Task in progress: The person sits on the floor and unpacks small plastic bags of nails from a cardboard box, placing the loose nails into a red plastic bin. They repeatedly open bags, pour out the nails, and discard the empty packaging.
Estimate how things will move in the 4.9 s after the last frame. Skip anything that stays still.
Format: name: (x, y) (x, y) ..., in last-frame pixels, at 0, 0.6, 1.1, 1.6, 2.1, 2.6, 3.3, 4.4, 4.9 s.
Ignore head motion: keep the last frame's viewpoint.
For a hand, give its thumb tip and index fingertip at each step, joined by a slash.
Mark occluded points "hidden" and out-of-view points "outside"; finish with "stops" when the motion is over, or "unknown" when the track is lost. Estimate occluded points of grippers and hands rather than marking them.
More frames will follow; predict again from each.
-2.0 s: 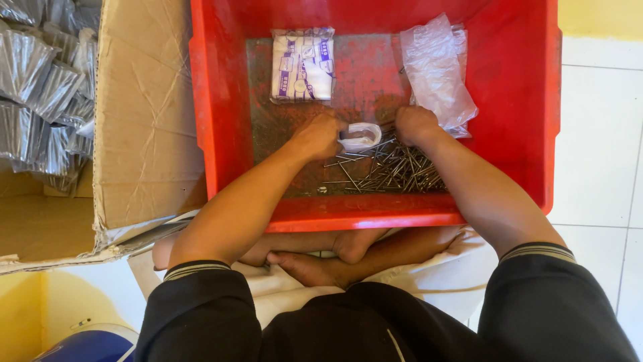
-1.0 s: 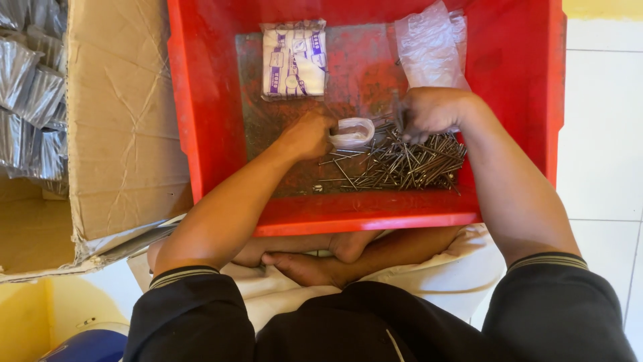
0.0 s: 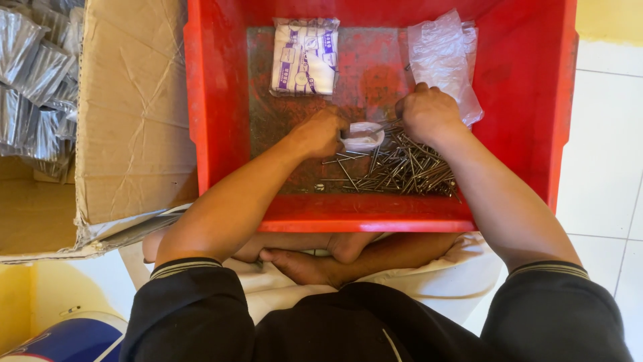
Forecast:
small bunch of steel nails: (387, 127) (363, 133) hidden hidden hidden hidden hidden hidden hidden
right hand: (410, 115)/(407, 119) (374, 134)/(373, 136) (377, 124)/(370, 124) (395, 133)/(389, 127) (404, 142)/(408, 137) (409, 135)/(412, 130) (410, 135)/(410, 132) (382, 127)/(374, 127) (397, 144)/(400, 136)

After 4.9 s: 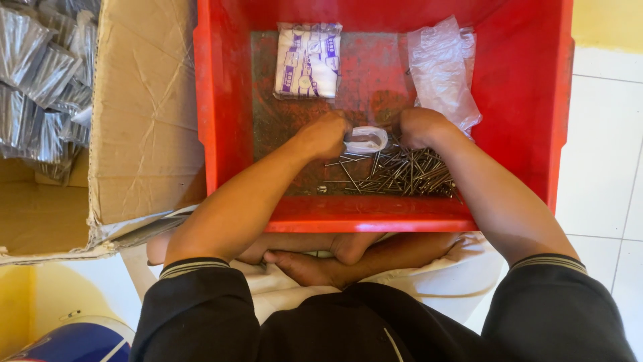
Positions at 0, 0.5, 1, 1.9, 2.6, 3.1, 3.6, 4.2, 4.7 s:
right hand: (401, 145)/(403, 137) (402, 155)/(401, 149) (396, 134)/(379, 127) (399, 126)/(398, 134) (384, 134)/(388, 137) (390, 135)/(384, 131) (404, 146)/(410, 141) (405, 151)/(409, 146) (416, 114)/(414, 112)

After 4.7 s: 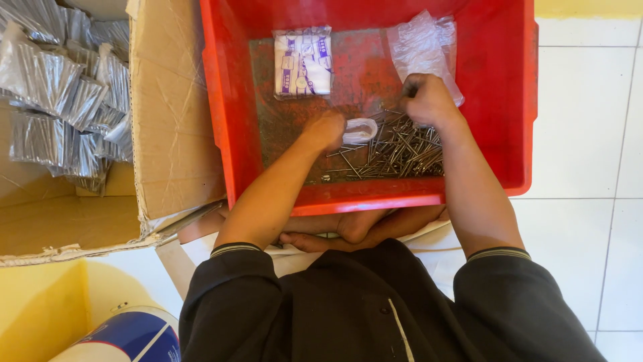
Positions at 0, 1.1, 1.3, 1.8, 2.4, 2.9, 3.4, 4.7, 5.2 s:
right hand: (402, 105)/(400, 103) (379, 132)/(376, 129) (371, 132)/(371, 135) (369, 138)/(369, 130) (368, 134)/(370, 125) (367, 134)/(370, 127) (387, 122)/(387, 121) (366, 134)/(359, 125) (390, 129)/(395, 127)

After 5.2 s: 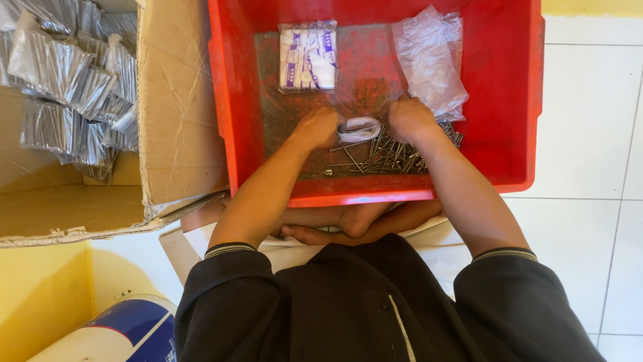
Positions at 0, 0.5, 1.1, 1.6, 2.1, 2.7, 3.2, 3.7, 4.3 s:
right hand: (391, 122)/(397, 120) (389, 115)/(389, 116) (370, 124)/(367, 124) (392, 128)/(398, 124) (398, 123)/(405, 121) (408, 125)/(405, 126) (378, 119)/(377, 118) (369, 128)/(368, 128) (369, 124)/(366, 123)

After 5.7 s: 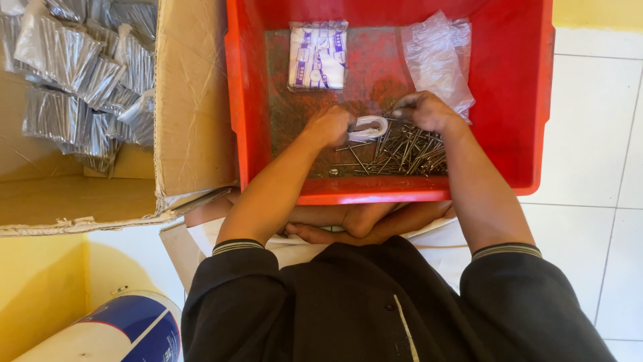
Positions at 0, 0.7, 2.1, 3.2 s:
right hand: (395, 112)/(392, 108) (396, 124)/(388, 117) (404, 114)/(399, 117) (383, 127)/(374, 125)

